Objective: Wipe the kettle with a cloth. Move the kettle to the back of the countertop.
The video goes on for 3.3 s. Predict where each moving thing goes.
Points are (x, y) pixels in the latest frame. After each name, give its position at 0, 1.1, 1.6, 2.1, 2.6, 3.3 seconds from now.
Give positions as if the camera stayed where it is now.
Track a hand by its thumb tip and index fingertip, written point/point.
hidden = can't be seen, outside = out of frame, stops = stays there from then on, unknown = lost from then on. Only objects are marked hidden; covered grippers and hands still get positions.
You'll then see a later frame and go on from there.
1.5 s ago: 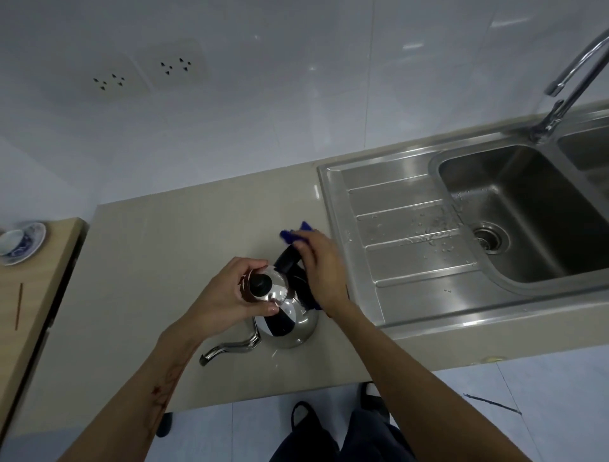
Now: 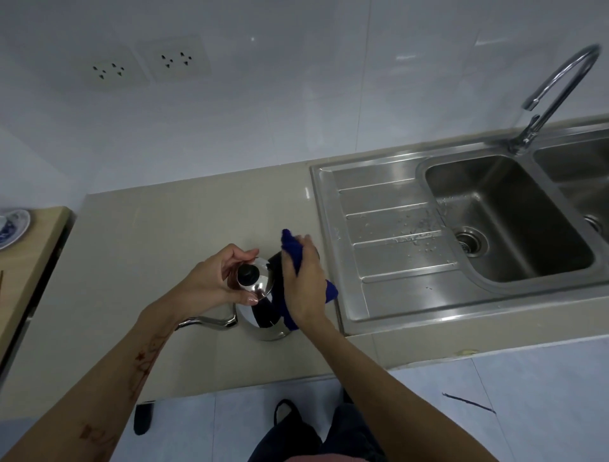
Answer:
steel gooseneck kettle: (264, 303) (260, 288) (261, 273) (255, 281) (248, 261) (249, 177)
blue cloth: (291, 271) (373, 292) stops
left hand: (257, 306)/(254, 267) (319, 276)/(316, 274) (306, 278)/(292, 294) (255, 310)/(245, 307) (220, 289)/(218, 281) (214, 189)/(219, 176)
right hand: (285, 253)/(296, 239) (338, 275)/(322, 253) (334, 299)/(316, 298) (295, 287)/(284, 247) (265, 269)/(261, 221) (250, 186)/(260, 148)

